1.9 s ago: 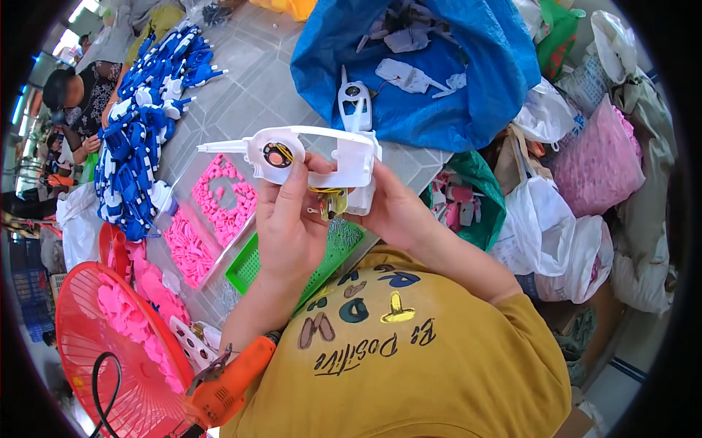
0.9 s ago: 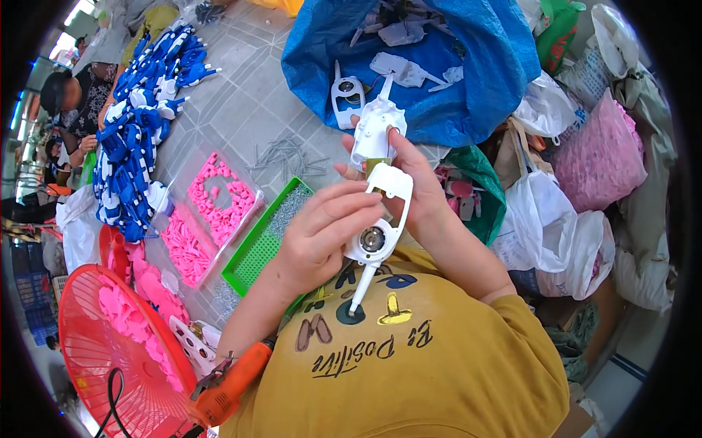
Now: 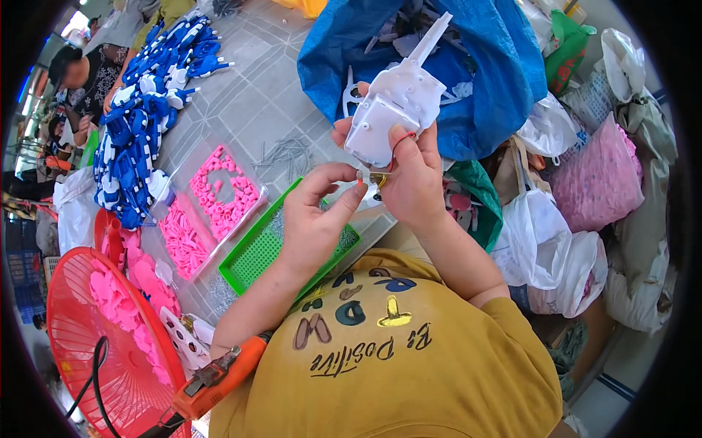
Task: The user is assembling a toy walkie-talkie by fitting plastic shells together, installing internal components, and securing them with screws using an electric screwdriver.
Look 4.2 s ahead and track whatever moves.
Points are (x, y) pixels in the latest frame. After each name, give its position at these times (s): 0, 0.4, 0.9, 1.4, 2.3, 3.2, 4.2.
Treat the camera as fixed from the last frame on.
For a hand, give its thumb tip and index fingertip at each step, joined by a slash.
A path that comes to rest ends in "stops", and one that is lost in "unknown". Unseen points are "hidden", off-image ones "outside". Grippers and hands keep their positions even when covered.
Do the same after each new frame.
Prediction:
white walkie-talkie back shell with circuit board: (395, 112) (365, 138) (358, 172) (360, 183) (363, 185) (362, 189) (350, 209)
white walkie-talkie front shell with speaker: (371, 191) (365, 199) (352, 218) (351, 231) (352, 232) (347, 235) (345, 260)
left hand: (356, 190)/(353, 176) (334, 184)/(332, 170) (320, 170)/(323, 159) (331, 170)/(330, 155) (339, 178)/(336, 169) (337, 180)/(334, 171) (330, 194)/(337, 175)
right hand: (397, 126)/(398, 83) (373, 147)/(363, 115) (378, 185)/(354, 138) (365, 165)/(353, 149) (364, 164)/(351, 153) (364, 166)/(351, 155) (357, 183)/(347, 172)

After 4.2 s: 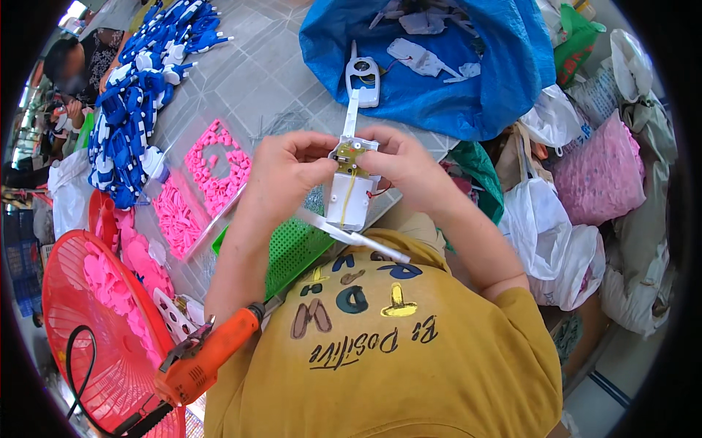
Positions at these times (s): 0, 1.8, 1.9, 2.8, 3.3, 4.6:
white walkie-talkie back shell with circuit board: (352, 181) (295, 226) (296, 225) (299, 213) (295, 218) (296, 222)
white walkie-talkie front shell with speaker: (346, 234) (284, 262) (283, 261) (281, 248) (289, 268) (291, 267)
orange electric screwdriver: (206, 357) (175, 303) (166, 299) (167, 302) (180, 285) (192, 275)
left hand: (331, 164)/(338, 144) (212, 268)/(189, 258) (200, 261)/(176, 253) (199, 264)/(175, 255) (228, 267)/(204, 236) (238, 255)/(210, 228)
right hand: (360, 152)/(349, 142) (292, 201)/(282, 195) (292, 201)/(282, 193) (303, 189)/(293, 181) (294, 198)/(283, 192) (294, 198)/(285, 193)

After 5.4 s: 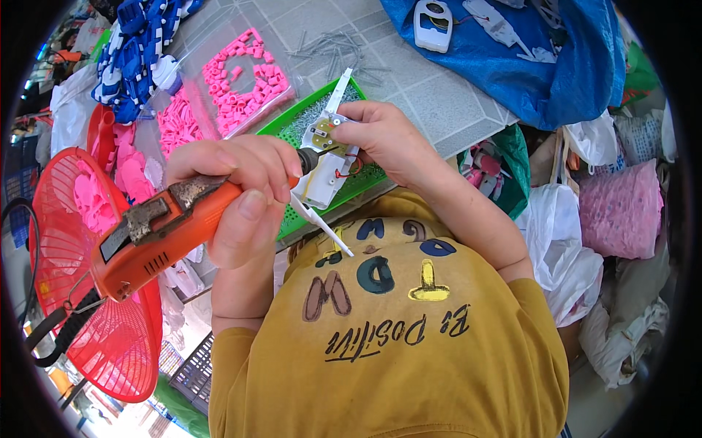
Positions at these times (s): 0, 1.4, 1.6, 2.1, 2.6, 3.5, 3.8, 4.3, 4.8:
white walkie-talkie back shell with circuit board: (326, 160) (332, 150) (332, 150) (332, 150) (333, 160) (383, 126) (396, 136) (398, 152) (393, 150)
white walkie-talkie front shell with speaker: (308, 212) (310, 211) (310, 211) (312, 211) (317, 215) (369, 176) (390, 193) (389, 212) (393, 206)
orange electric screwdriver: (175, 230) (194, 232) (194, 229) (198, 229) (190, 220) (151, 283) (235, 300) (201, 335) (201, 335)
left hand: (254, 206)/(217, 157) (291, 194)/(257, 146) (291, 190)/(257, 142) (297, 187)/(263, 143) (314, 174)/(278, 128) (226, 320)/(213, 257) (220, 317)/(319, 277) (370, 111)/(369, 93) (382, 115)/(367, 104)
right hand: (330, 133)/(320, 124) (336, 126)/(332, 111) (335, 125)/(331, 111) (336, 125)/(330, 112) (333, 129)/(324, 127) (386, 96)/(375, 84) (400, 99)/(379, 89) (407, 119)/(384, 92) (401, 122)/(388, 92)

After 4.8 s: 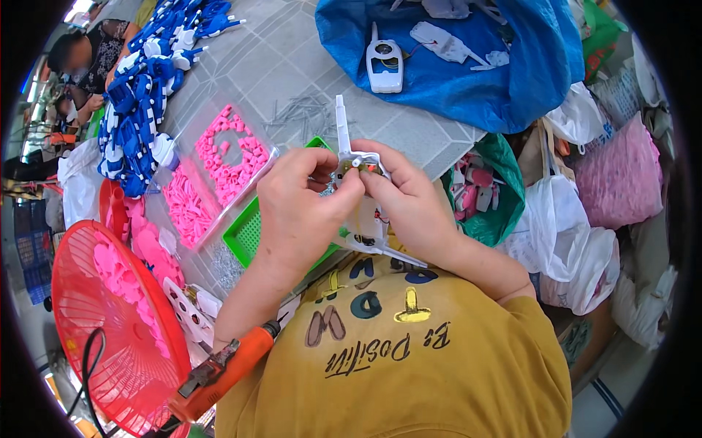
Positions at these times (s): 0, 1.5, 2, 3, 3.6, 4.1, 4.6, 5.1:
white walkie-talkie back shell with circuit board: (362, 199) (369, 203) (369, 205) (377, 206) (376, 206) (373, 197) (373, 197) (381, 206)
white walkie-talkie front shell with speaker: (371, 247) (367, 248) (353, 251) (360, 253) (359, 248) stops
left hand: (346, 172)/(332, 164) (346, 170)/(338, 158) (345, 170)/(338, 166) (348, 170)/(350, 166) (348, 170)/(349, 169) (350, 174)/(349, 171) (347, 174)/(348, 171) (351, 169)/(354, 167)
right hand: (363, 175)/(350, 148) (366, 176)/(349, 155) (364, 185)/(349, 163) (375, 186)/(359, 164) (374, 184)/(360, 163) (377, 189)/(365, 162) (377, 189)/(363, 163) (378, 187)/(362, 166)

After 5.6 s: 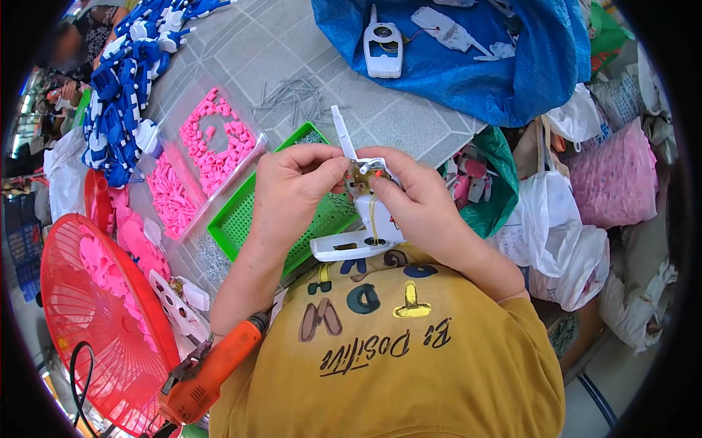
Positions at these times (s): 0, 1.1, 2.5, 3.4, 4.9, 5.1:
white walkie-talkie back shell with circuit board: (373, 200) (372, 200) (380, 196) (358, 209) stops
white walkie-talkie front shell with speaker: (353, 245) (352, 245) (350, 249) (350, 259) stops
orange electric screwdriver: (209, 371) (209, 371) (209, 371) (209, 371) (209, 371) (174, 357)
left hand: (342, 160)/(346, 158) (346, 164)/(346, 162) (257, 83)/(260, 77) (317, 138)/(321, 122) (247, 162)/(249, 140) (163, 362)/(141, 328)
right hand: (372, 181)/(356, 154) (372, 180)/(356, 155) (383, 143)/(350, 147) (347, 149)/(322, 160) (343, 153)/(329, 169) (339, 156)/(330, 171)

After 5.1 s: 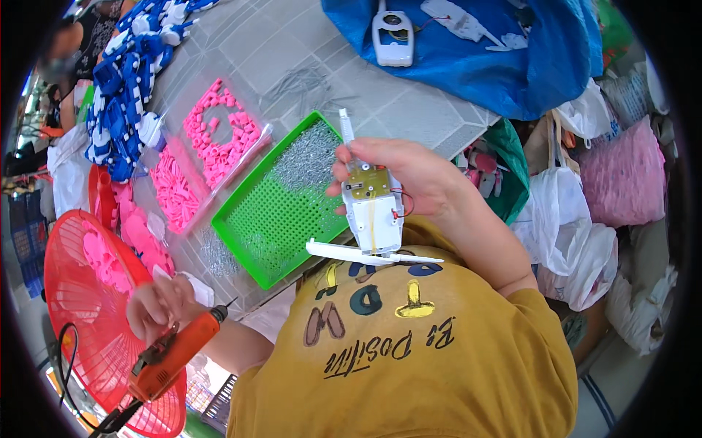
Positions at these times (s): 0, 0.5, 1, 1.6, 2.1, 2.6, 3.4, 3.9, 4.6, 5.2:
white walkie-talkie back shell with circuit board: (372, 206) (356, 220) (349, 216) (347, 215) stops
white walkie-talkie front shell with speaker: (360, 255) (347, 271) (341, 263) stops
orange electric screwdriver: (175, 353) (147, 293) (179, 297) (181, 307) (179, 300) (192, 278) (197, 278) (196, 279) (189, 274) (193, 268)
left hand: (166, 357)/(143, 323) (180, 307)/(150, 233) (222, 266)/(202, 251) (222, 269)/(200, 263) (247, 269)/(209, 241) (260, 242)/(226, 206) (269, 235)/(238, 209) (274, 226)/(244, 195) (251, 234)/(218, 200) (245, 232)/(217, 196)
right hand: (351, 145)/(342, 161) (332, 158)/(326, 173) (321, 159)/(313, 172) (319, 160)/(313, 174) (313, 167)/(307, 180) stops

